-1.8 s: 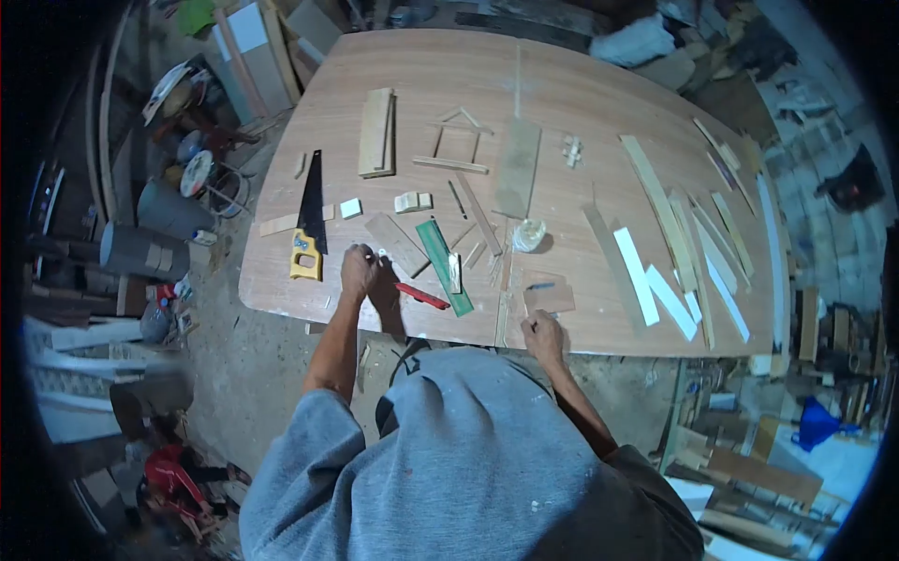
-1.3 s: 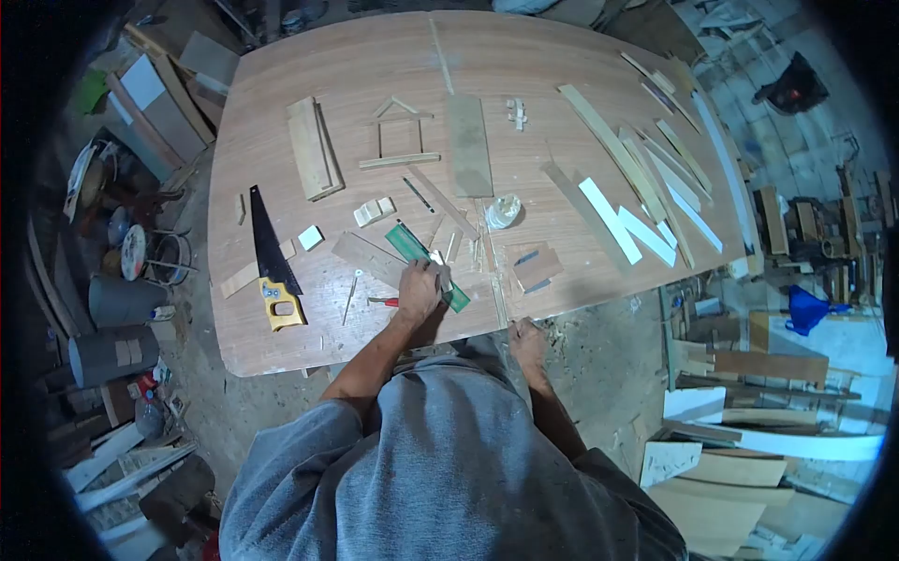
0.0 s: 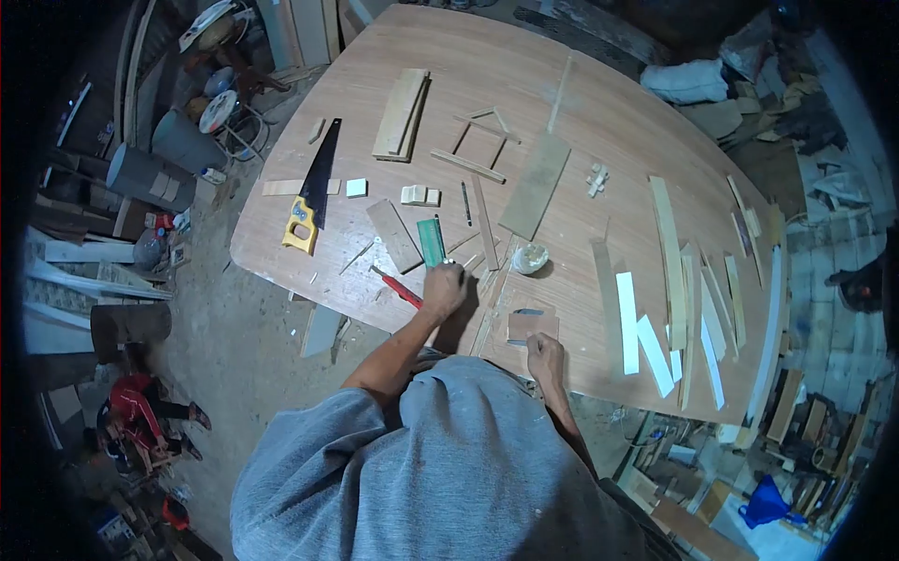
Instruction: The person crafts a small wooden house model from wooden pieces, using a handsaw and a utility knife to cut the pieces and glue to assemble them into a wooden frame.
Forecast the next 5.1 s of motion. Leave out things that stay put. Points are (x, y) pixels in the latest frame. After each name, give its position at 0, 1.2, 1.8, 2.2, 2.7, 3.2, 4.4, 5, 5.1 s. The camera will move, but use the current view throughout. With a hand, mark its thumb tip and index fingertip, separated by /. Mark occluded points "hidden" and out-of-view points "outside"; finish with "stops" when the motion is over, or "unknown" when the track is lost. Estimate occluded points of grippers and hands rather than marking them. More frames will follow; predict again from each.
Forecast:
thin wooden sliver: hidden hidden hidden hidden (467, 276) (414, 277) (452, 307) (464, 307) (464, 307)
left hand: (470, 277)/(460, 279) (392, 215)/(384, 186) (334, 264)/(333, 252) (326, 264)/(324, 250) (325, 271)/(324, 258) (385, 260)/(393, 257) (411, 283)/(413, 286) (402, 286)/(401, 285) (398, 294)/(396, 291)
right hand: (529, 335)/(536, 346) (472, 314)/(478, 322) (467, 265)/(473, 266) (466, 269)/(475, 268) (465, 280)/(470, 283) (411, 286)/(409, 284) (452, 319)/(452, 319) (480, 289)/(489, 294) (481, 288)/(490, 295)

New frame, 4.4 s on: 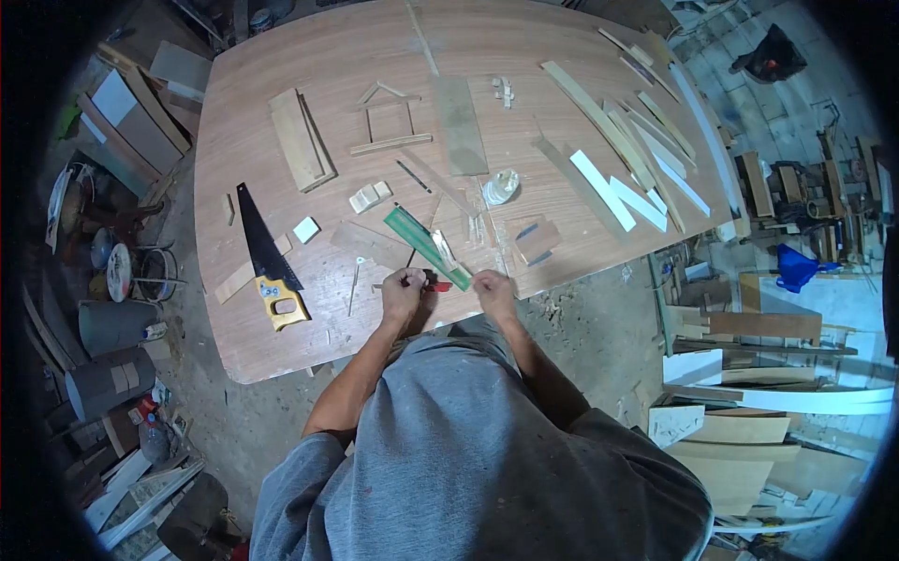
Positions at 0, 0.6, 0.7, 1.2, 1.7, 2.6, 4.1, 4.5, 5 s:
small flat wooden stick: hidden hidden hidden (481, 238) (482, 238) (483, 240) (499, 314) (579, 290) (597, 250)
left hand: (422, 273)/(424, 276) (418, 282)/(414, 282) (420, 290)/(414, 291) (448, 263)/(443, 263) (484, 243)/(476, 242) (489, 260)/(479, 263) (474, 307)/(471, 306) (543, 256)/(547, 228) (562, 226)/(566, 223)
right hand: (473, 279)/(473, 280) (476, 240)/(486, 239) (475, 239)/(486, 240) (491, 252)/(496, 254) (516, 254)/(519, 255) (499, 229)/(491, 220) (501, 291)/(496, 286) (578, 277)/(573, 269) (601, 252)/(597, 239)

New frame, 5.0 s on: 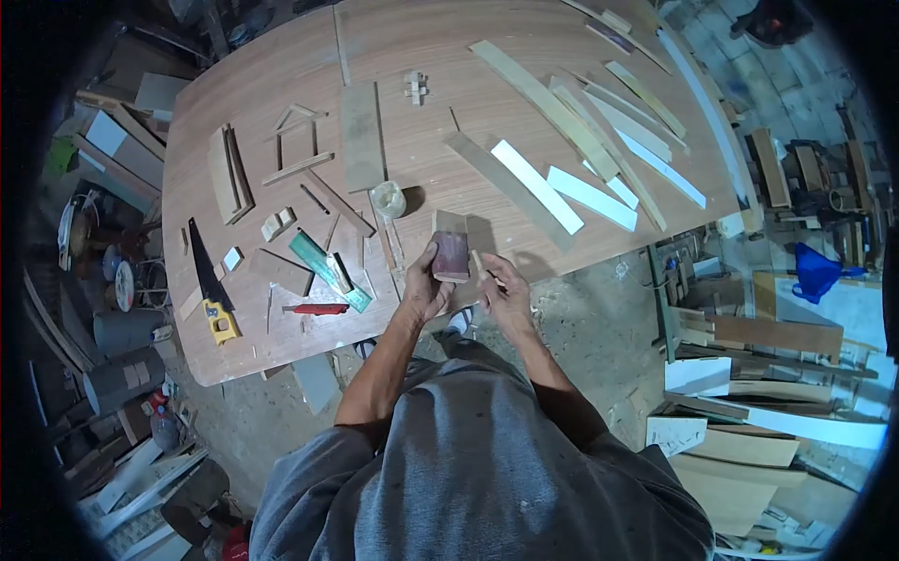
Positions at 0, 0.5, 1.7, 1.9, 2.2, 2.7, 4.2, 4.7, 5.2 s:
wooden sanding block: (451, 247) (469, 228) (473, 223) (471, 223) (465, 224) (450, 225) (446, 226) stops
small flat wooden stick: (480, 272) (483, 259) (482, 256) (478, 255) (480, 272) (482, 283) (488, 266) (413, 293) (292, 333)
left hand: (437, 244)/(452, 237) (455, 228)/(478, 227) (462, 240)/(476, 233) (458, 236)/(470, 227) (452, 230)/(464, 223) (435, 228)/(448, 224) (456, 249)/(442, 233) (397, 279)/(406, 277) (287, 324)/(291, 325)
right hand: (482, 275)/(484, 257) (487, 276)/(486, 255) (488, 281)/(482, 262) (482, 265)/(476, 252) (482, 280)/(476, 266) (494, 280)/(483, 270) (494, 274)/(490, 266) (414, 289)/(415, 282) (352, 309)/(358, 308)

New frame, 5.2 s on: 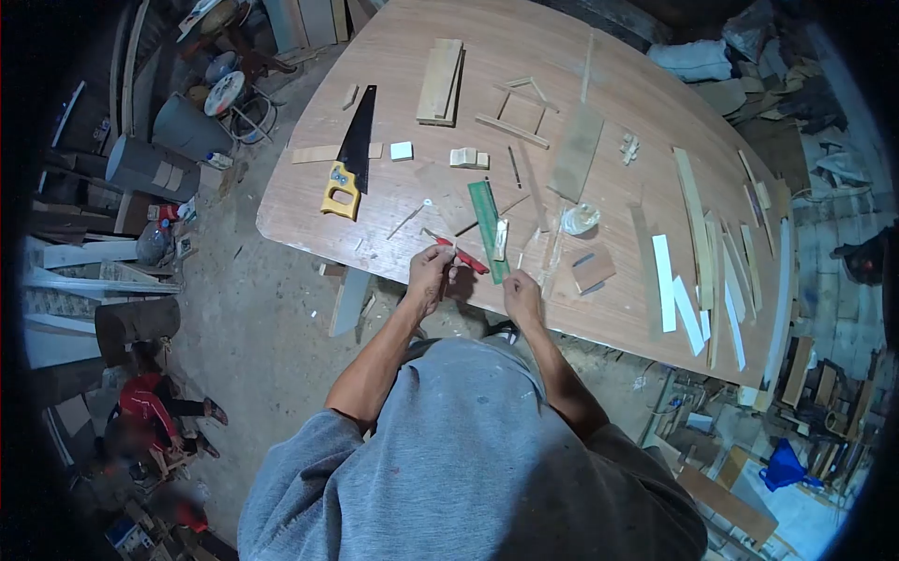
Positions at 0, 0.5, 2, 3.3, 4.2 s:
red utility knife: (465, 258) (443, 242) (488, 285) (467, 269) (460, 262)
small flat wooden stick: (451, 259) (405, 244) (453, 199) (436, 212) (408, 262)
left hand: (453, 249)/(455, 252) (403, 243)/(406, 248) (463, 171)/(456, 175) (433, 196)/(431, 202) (407, 239)/(408, 244)
right hand: (507, 278)/(509, 280) (454, 252)/(456, 239) (484, 295)/(492, 287) (465, 283)/(473, 272) outside

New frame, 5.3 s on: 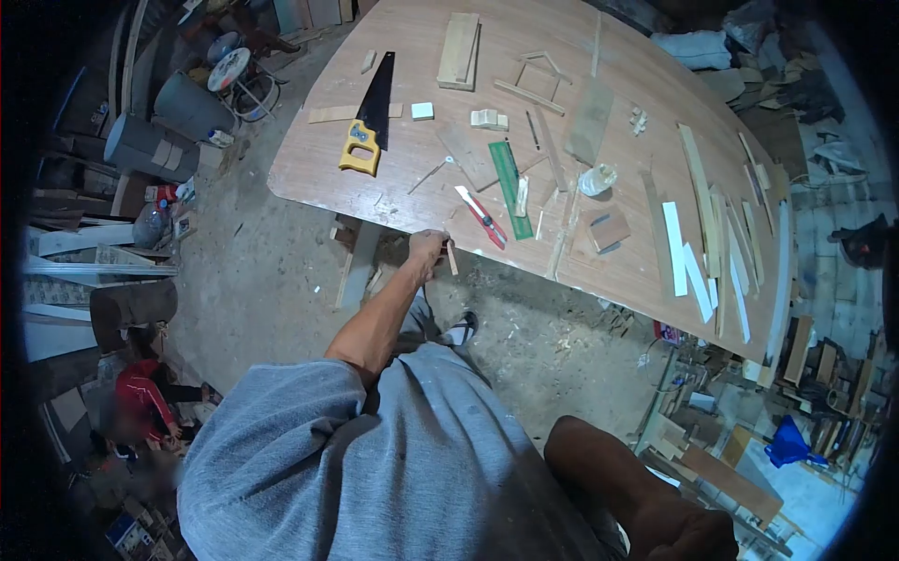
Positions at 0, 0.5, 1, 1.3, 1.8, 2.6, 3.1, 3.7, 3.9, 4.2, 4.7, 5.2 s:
red utility knife: (482, 217) (482, 217) (482, 217) (482, 217) (482, 217) (476, 218) (475, 247) (470, 239) (484, 239) (495, 240) (494, 229) (509, 251)
small flat wooden stick: (451, 257) (463, 272) (472, 284) (486, 265) (469, 260) (447, 215) (447, 216) (446, 219) (444, 218) (418, 227) stops
left hand: (447, 234)/(449, 238) (459, 248)/(460, 253) (467, 257)/(471, 260) (487, 267)/(489, 271) (469, 266)/(471, 269) (442, 222)/(439, 219) (442, 222)/(440, 218) (441, 224)/(439, 220) (442, 221)/(439, 214) (462, 210)/(456, 208) (463, 213)/(459, 208) (399, 237)/(390, 225)
right hand: outside outside (592, 310)/(583, 308) (493, 264)/(492, 260) (471, 248)/(474, 256) (483, 237)/(493, 225) (471, 267)/(482, 253) (466, 252)/(477, 247) (479, 250)/(488, 247) (491, 248)/(499, 245) (489, 240)/(500, 236) (503, 261)/(512, 258)

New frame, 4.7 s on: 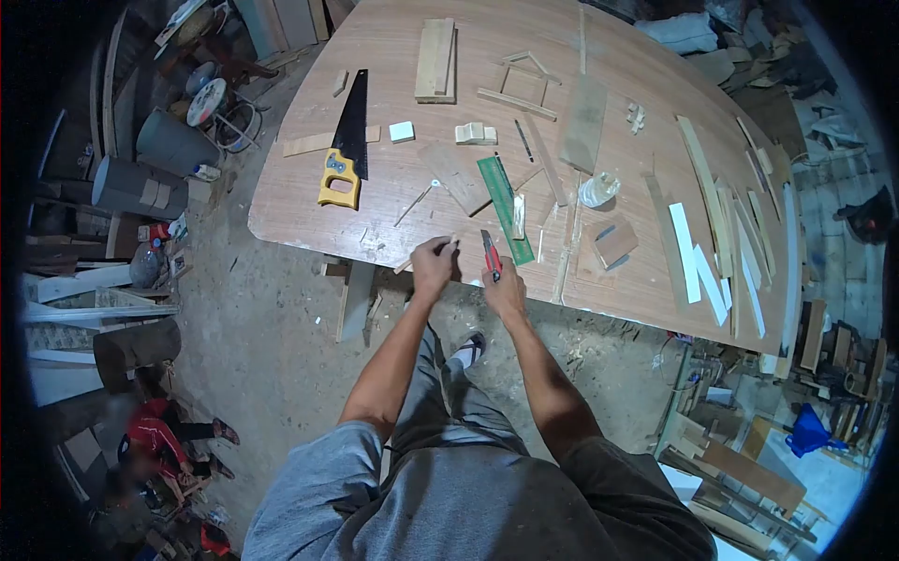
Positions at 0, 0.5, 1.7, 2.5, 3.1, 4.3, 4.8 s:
red utility knife: (492, 255) (510, 275) (500, 268) (486, 239) (495, 249) stops
small flat wooden stick: (410, 261) (412, 259) (461, 269) (399, 237) (411, 225) (345, 228) (340, 245)
left hand: (455, 243)/(451, 236) (389, 275)/(378, 263) (441, 258)/(443, 253) (402, 238)/(402, 238) (407, 234)/(403, 224) (361, 235)/(371, 235) (332, 251)/(339, 255)
right hand: (486, 269)/(498, 263) (504, 288)/(514, 283) (485, 270)/(488, 268) (512, 243)/(517, 233) (542, 227)/(539, 226) (378, 245)/(377, 245) (418, 231)/(420, 217)

